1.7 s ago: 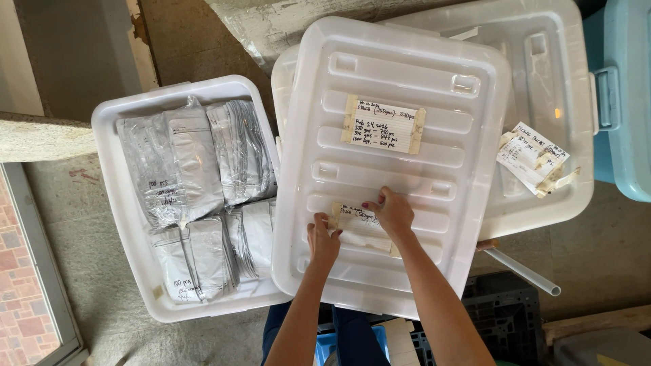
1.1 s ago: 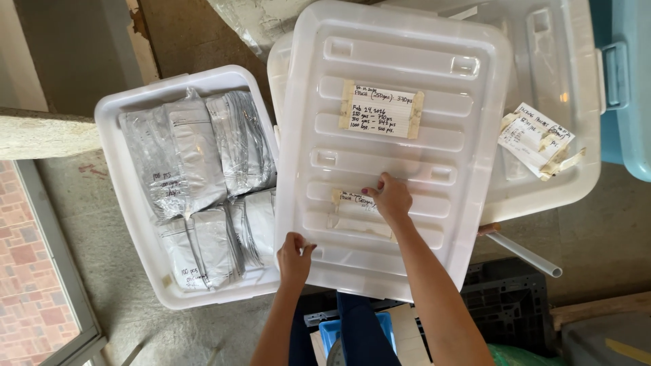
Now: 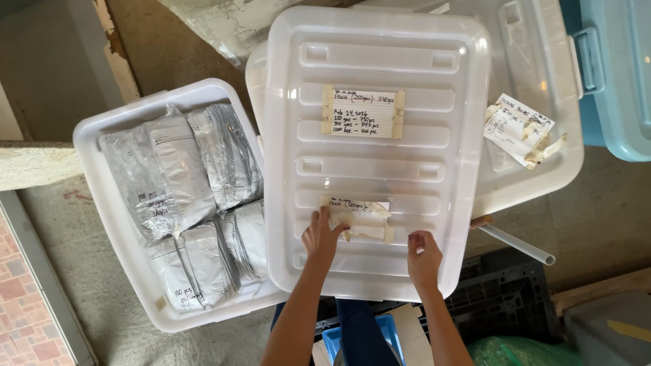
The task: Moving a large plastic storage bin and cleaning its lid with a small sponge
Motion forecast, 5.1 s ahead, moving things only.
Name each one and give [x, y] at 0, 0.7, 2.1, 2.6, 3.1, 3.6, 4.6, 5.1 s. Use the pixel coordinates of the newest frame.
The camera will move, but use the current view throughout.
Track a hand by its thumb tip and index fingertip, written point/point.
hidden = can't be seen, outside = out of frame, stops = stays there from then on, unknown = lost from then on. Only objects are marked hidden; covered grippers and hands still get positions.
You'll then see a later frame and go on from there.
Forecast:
left hand: [349, 228]/[330, 219] [374, 264]/[362, 255] [375, 262]/[361, 255] [376, 262]/[361, 255] [375, 263]/[361, 255] [375, 262]/[361, 254] [321, 211]/[321, 214] [323, 207]/[324, 212]
right hand: [409, 237]/[411, 235] [389, 230]/[389, 233] [392, 249]/[390, 255] [396, 257]/[393, 262] [377, 250]/[386, 251] [375, 231]/[391, 227] [358, 216]/[354, 214] [361, 191]/[364, 190]

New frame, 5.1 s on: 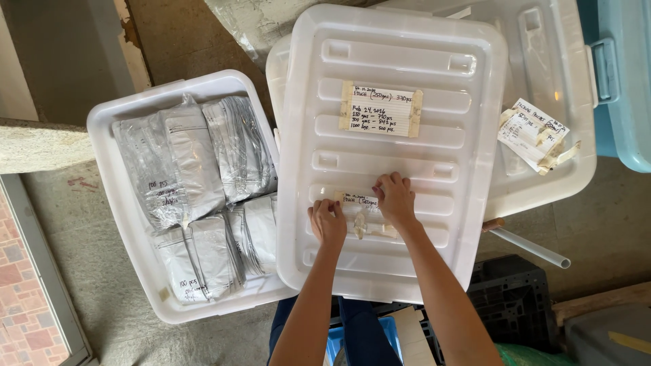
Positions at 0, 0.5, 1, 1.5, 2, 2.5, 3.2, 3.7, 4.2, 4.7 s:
handwritten paper label with masking tape: [367, 216] [368, 214] [362, 222] [352, 211] [394, 213] [521, 168] [541, 139] stops
left hand: [336, 204]/[337, 208] [337, 200]/[338, 204] [335, 206]/[336, 208] [340, 201]/[341, 202] [363, 183]/[365, 185] [358, 204]/[360, 204] [319, 242]/[320, 240] [310, 264]/[310, 263] [292, 269]/[293, 268] [295, 262]/[286, 252]
right hand: [375, 189]/[378, 188] [373, 185]/[376, 188] [373, 179]/[374, 184] [368, 212]/[369, 199] [405, 200]/[407, 198] [541, 157]/[540, 157] [420, 186]/[418, 180] [338, 239]/[338, 234] [339, 231]/[341, 233] [341, 229]/[342, 234]

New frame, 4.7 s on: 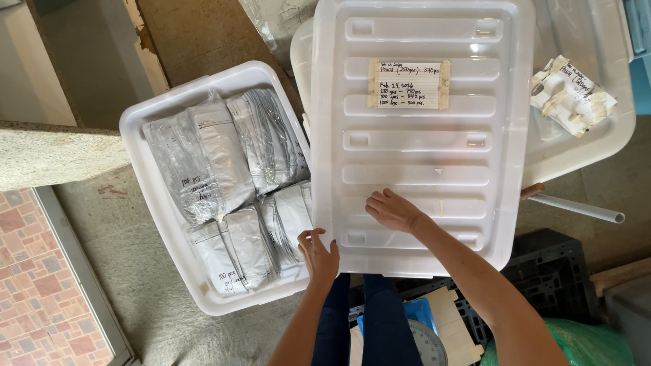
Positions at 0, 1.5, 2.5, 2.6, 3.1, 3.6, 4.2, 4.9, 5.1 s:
large white ribbed plastic bin lid: [419, 129] [418, 132] [417, 137] [415, 136] [413, 137] [415, 137] [415, 139] [413, 139] [413, 144]
left hand: [333, 244]/[323, 235] [336, 237]/[310, 223] [338, 244]/[312, 230] [337, 244]/[311, 231] [336, 244]/[313, 233] [338, 245]/[312, 232] [338, 246]/[313, 232] [337, 246]/[312, 231] [340, 250]/[315, 237]
right hand: [375, 208]/[376, 212] [376, 211]/[376, 212] [364, 177]/[363, 180] [369, 186]/[367, 187] [373, 216]/[371, 219] [364, 200]/[361, 199] [377, 217]/[379, 221] [370, 218]/[370, 218] [361, 216]/[354, 210]

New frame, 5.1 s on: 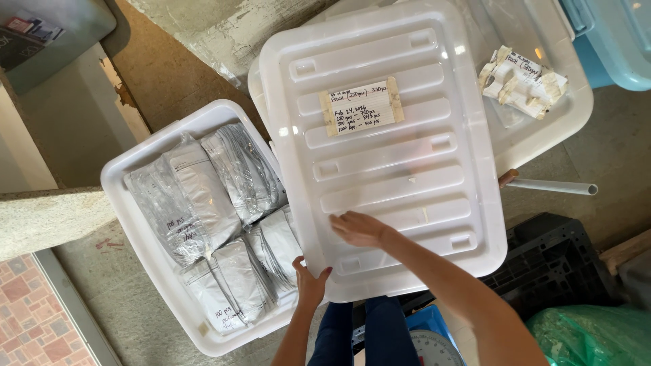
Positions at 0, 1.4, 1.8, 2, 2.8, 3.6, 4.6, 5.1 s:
right hand: [345, 228]/[338, 223] [367, 226]/[355, 232] [354, 227]/[353, 229] [355, 232]/[351, 228] [357, 235]/[355, 236] [362, 226]/[352, 230] [358, 223]/[350, 228] [421, 178]/[419, 169]

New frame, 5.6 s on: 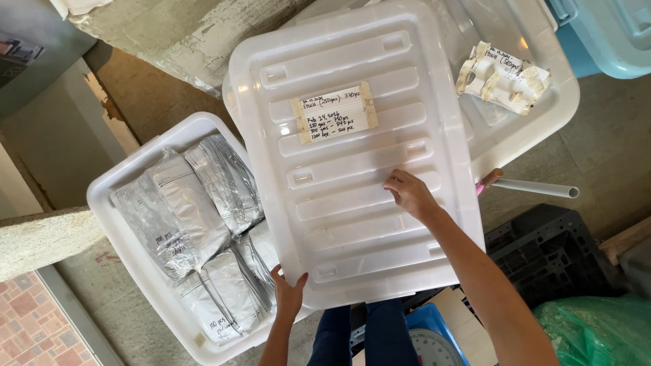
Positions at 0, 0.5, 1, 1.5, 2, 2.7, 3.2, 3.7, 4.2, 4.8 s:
right hand: [393, 186]/[388, 188] [408, 189]/[391, 191] [404, 198]/[404, 196] [405, 231]/[407, 229] [405, 230]/[409, 233] [407, 218]/[410, 221] stops

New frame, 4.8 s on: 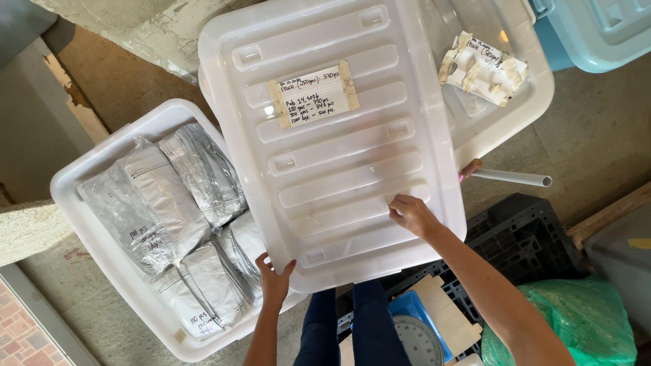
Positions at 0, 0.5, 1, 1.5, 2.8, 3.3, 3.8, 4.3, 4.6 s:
right hand: [392, 209]/[394, 213] [392, 213]/[391, 213] [390, 211]/[392, 213] [389, 212]/[391, 210] [393, 203]/[390, 203] [400, 203]/[391, 208] [393, 210]/[389, 213] [401, 203]/[388, 207] [390, 204]/[386, 201]

